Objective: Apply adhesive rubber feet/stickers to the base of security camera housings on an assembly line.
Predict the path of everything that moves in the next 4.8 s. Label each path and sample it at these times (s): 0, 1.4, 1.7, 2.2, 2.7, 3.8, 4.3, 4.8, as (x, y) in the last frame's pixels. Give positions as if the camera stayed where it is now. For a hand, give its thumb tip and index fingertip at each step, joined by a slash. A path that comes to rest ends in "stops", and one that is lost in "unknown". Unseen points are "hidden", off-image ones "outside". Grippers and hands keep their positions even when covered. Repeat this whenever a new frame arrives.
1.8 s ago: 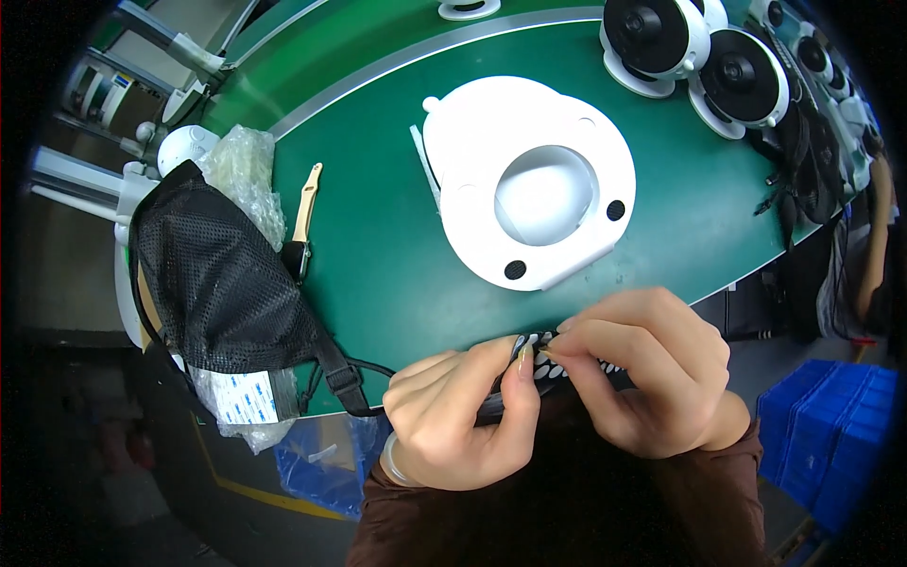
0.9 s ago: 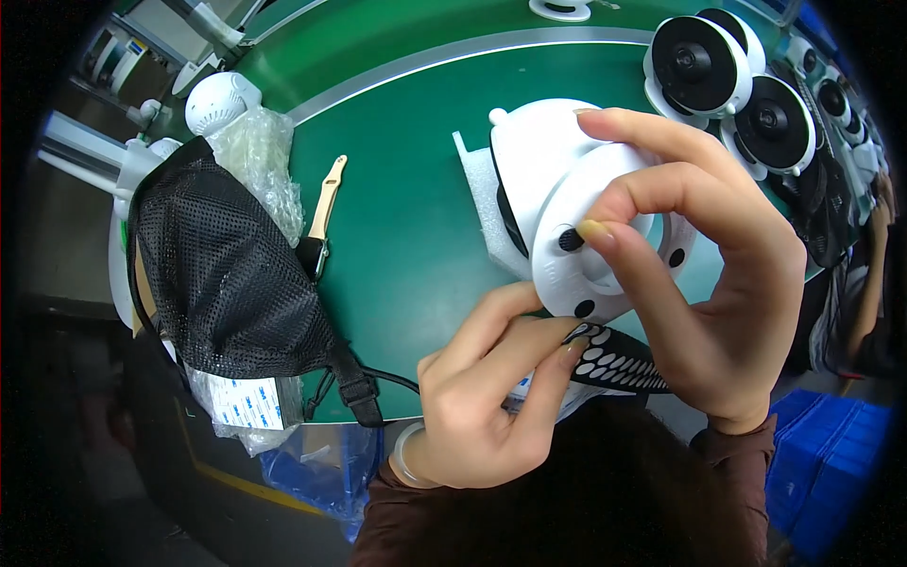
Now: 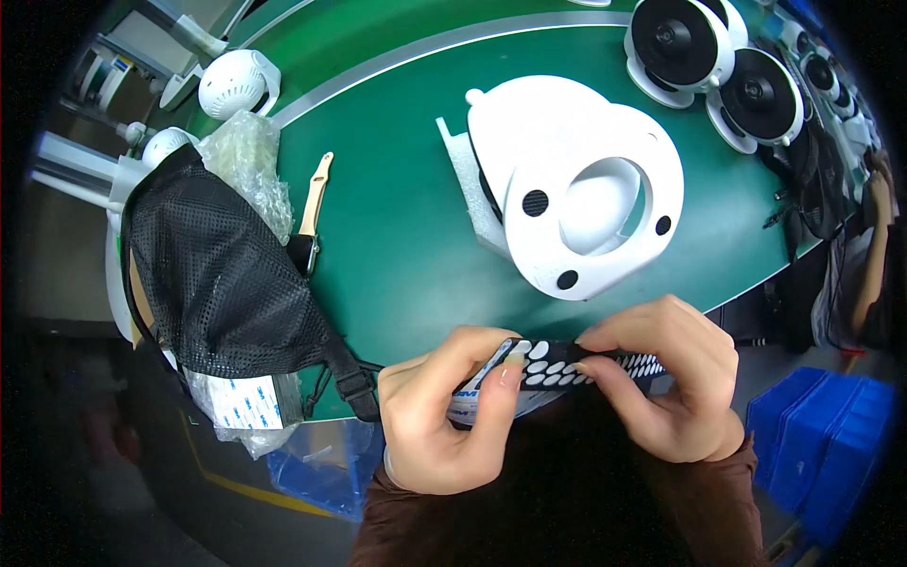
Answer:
white round camera housing: (574, 187) (574, 187) (572, 193) (577, 189) (573, 189) (588, 207) (588, 194) (258, 58)
sheet of adhesive rubber feet: (553, 371) (576, 366) (585, 355) (583, 350) (584, 351) (579, 363) (579, 351) (509, 381)
left hand: (512, 354)/(510, 343) (504, 330)/(519, 310) (526, 319)/(534, 293) (528, 314)/(535, 292) (531, 317)/(540, 292) (514, 338)/(525, 312) (516, 332)/(524, 308) (439, 357)/(446, 339)
right hand: (590, 363)/(599, 339) (675, 318)/(687, 305) (675, 145)/(670, 141) (670, 151)/(674, 152) (657, 140)/(671, 128) (685, 206)/(628, 170) (673, 216)/(611, 141) (238, 47)/(241, 28)

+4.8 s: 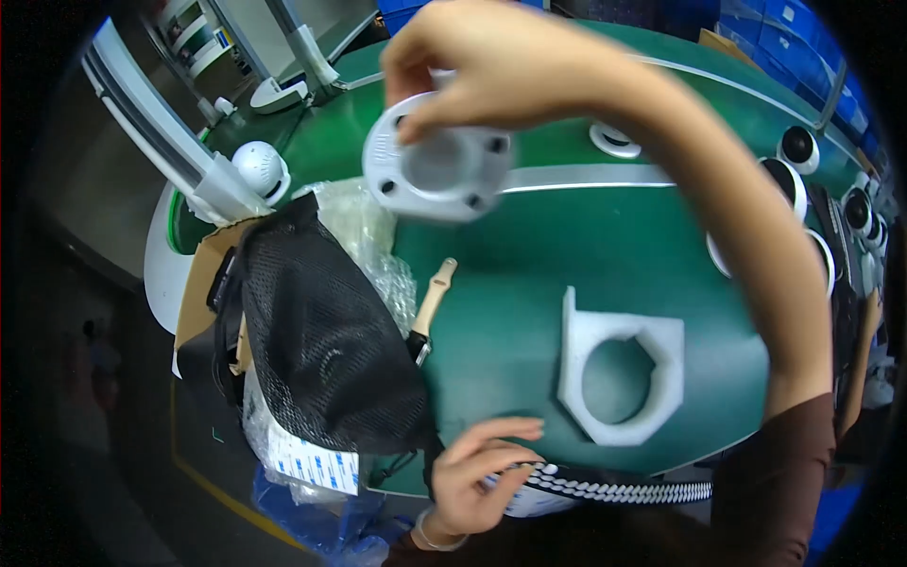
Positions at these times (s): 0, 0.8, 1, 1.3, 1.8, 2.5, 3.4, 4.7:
white round camera housing: (437, 153) (424, 105) stops
white round camera housing: (499, 109) (499, 109) (499, 109) (561, 103) (649, 382) (647, 373) (642, 349) (642, 349)
sheet of adhesive rubber feet: (581, 490) (589, 496) (572, 490) (593, 494) (635, 487) (637, 494) (605, 490) (621, 499)
left hand: (529, 465)/(540, 454) (555, 493)/(559, 486) (542, 483)/(545, 475) (542, 474)/(555, 464) (590, 463)/(602, 453) (605, 473)/(617, 459) (588, 464)/(591, 456) (601, 477)/(598, 469)
right hand: (427, 137)/(426, 109) (468, 149)/(450, 137) (506, 124)/(520, 51) (548, 107)/(591, 70) (645, 316)/(641, 315) (681, 422)/(738, 341) (632, 479)/(637, 454) (639, 479)/(652, 473)

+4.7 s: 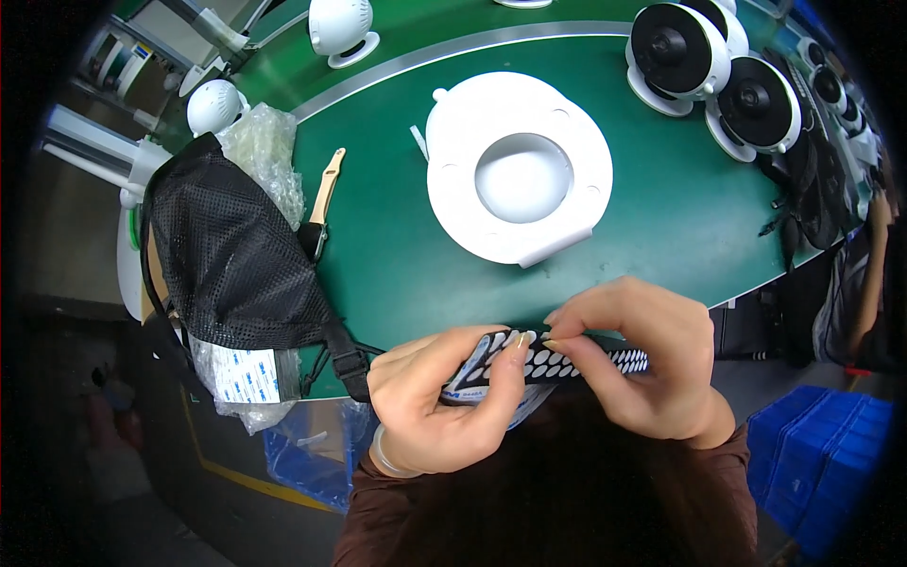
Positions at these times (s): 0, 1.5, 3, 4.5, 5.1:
sheet of adhesive rubber feet: (541, 369) (540, 339) (526, 365) (543, 344) (541, 330)
left hand: (509, 341)/(499, 328) (509, 310)/(510, 288) (502, 334)/(487, 322) (510, 304)/(496, 281) (500, 282)/(485, 268)
right hand: (563, 340)/(573, 327) (573, 245)/(560, 224) (549, 335)/(558, 322) (614, 201)/(617, 198) (647, 155)/(647, 116)

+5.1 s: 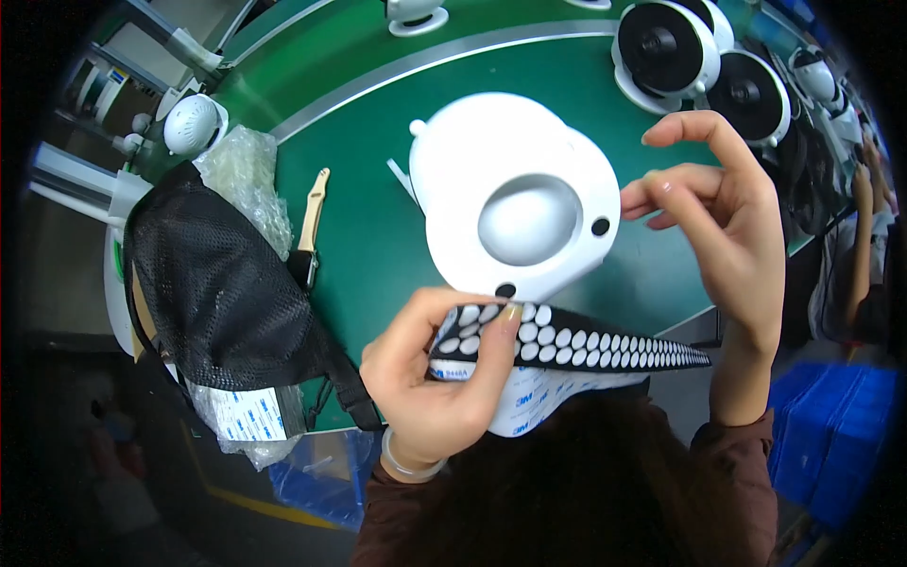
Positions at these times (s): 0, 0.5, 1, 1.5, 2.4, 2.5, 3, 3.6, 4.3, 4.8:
white round camera housing: (415, 14) outside (515, 25) (575, 41) stops
sheet of adhesive rubber feet: (553, 360) (568, 390) (583, 388) (531, 384) (530, 423) (532, 424) (537, 428) (523, 408) (528, 387) (524, 384)
left hand: (508, 314)/(492, 302) (526, 380)/(520, 369) (531, 383)/(526, 372) (492, 351)/(483, 339) (526, 386)/(527, 376) (522, 386)/(519, 379) (543, 378)/(531, 375) (497, 357)/(493, 351) (505, 337)/(502, 325) (503, 335)/(504, 327)
right hand: (651, 174)/(648, 132) (410, 7)/outside (503, 30)/outside (609, 320)/(608, 286) (571, 391)/(571, 382) (565, 389)/(570, 376) (585, 386)/(582, 378) (578, 392)/(579, 380) (511, 241)/(516, 227) (509, 240)/(514, 233)

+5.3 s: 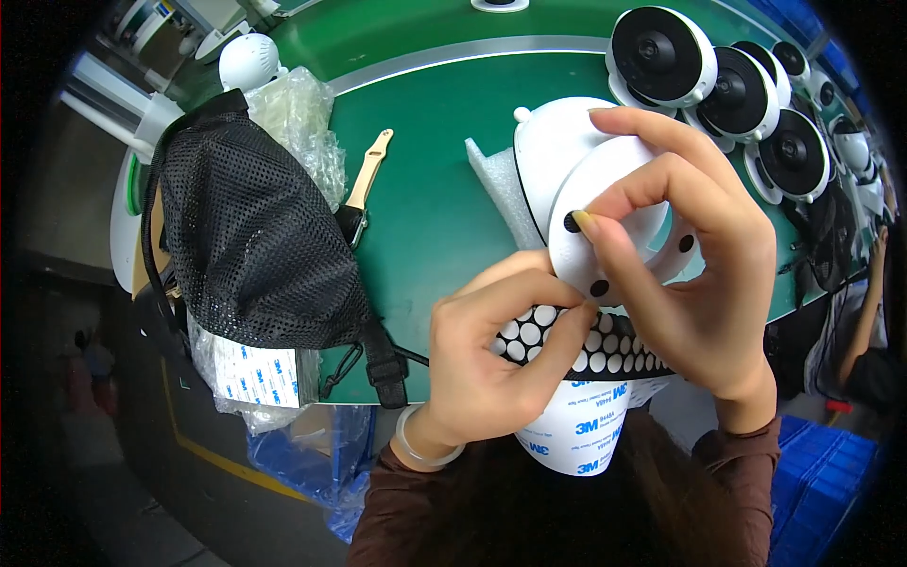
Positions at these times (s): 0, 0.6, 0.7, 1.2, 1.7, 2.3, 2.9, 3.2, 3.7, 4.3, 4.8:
white round camera housing: (595, 196) (616, 199) (616, 199) (616, 199) (616, 199) (621, 196) (629, 195) (536, 84) (325, 23) outside outside
white round camera housing: (249, 62) (249, 62) (249, 62) (249, 62) (249, 62) (249, 62) (249, 62) (249, 62) (249, 62) (249, 62) outside
sheet of adhesive rubber feet: (590, 369) (590, 395) (585, 404) (596, 403) (569, 366) (607, 370) (606, 369) (565, 382) (549, 390) (581, 397) (563, 390)
left hand: (577, 316)/(578, 306) (538, 382)/(566, 348) (557, 357)/(567, 345) (565, 363)/(578, 359) (531, 317)/(534, 305) (572, 318)/(575, 306) (570, 320)/(576, 308) (505, 342)/(511, 333) (538, 374)/(536, 375) (541, 372)/(540, 370) (523, 354)/(525, 345)
right hand: (612, 222)/(628, 213) (619, 374)/(620, 360) (620, 376)/(621, 358) (627, 374)/(635, 358) (657, 361)/(672, 349) (698, 165)/(697, 172) (695, 173)/(655, 91) (501, 57)/(502, 32) (365, 45)/(359, 42) (479, 15)/outside (539, 45)/outside

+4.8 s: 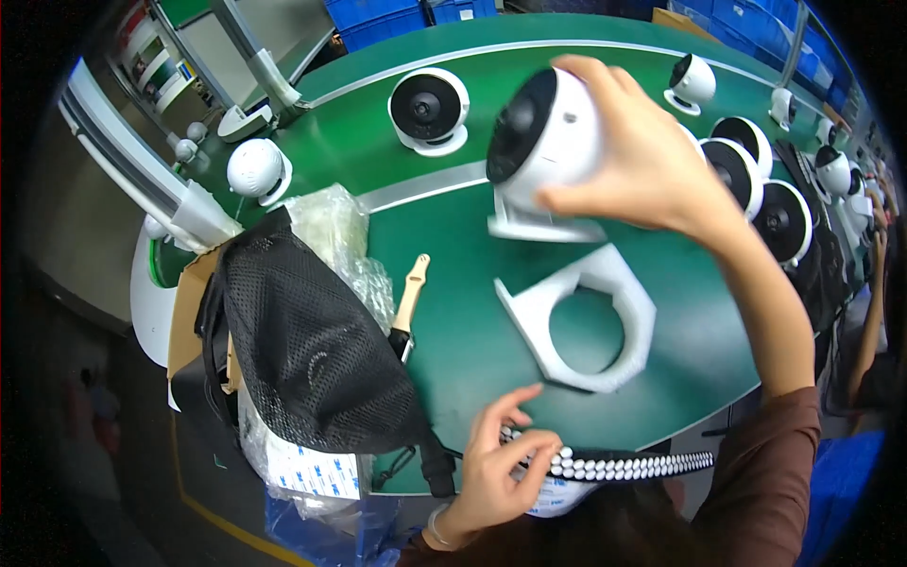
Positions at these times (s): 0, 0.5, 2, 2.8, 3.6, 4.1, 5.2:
white round camera housing: (550, 149) (616, 319) (609, 329) (609, 329) (609, 329) (632, 322) (627, 334)
sheet of adhesive rubber feet: (584, 473) (598, 471) (603, 490) (628, 497) (612, 495) (603, 461) (594, 504)
left hand: (550, 448)/(552, 441) (566, 440)/(565, 434) (591, 471)/(591, 471) (604, 475)/(614, 476) (585, 459)/(594, 463) (591, 412)/(587, 392) (575, 470)/(581, 467)
right hand: (560, 185)/(571, 65) (610, 292)/(619, 222) (636, 467)/(629, 449) (637, 479)/(652, 467) (630, 469)/(637, 465) (628, 392)/(630, 388) (621, 480)/(621, 463)

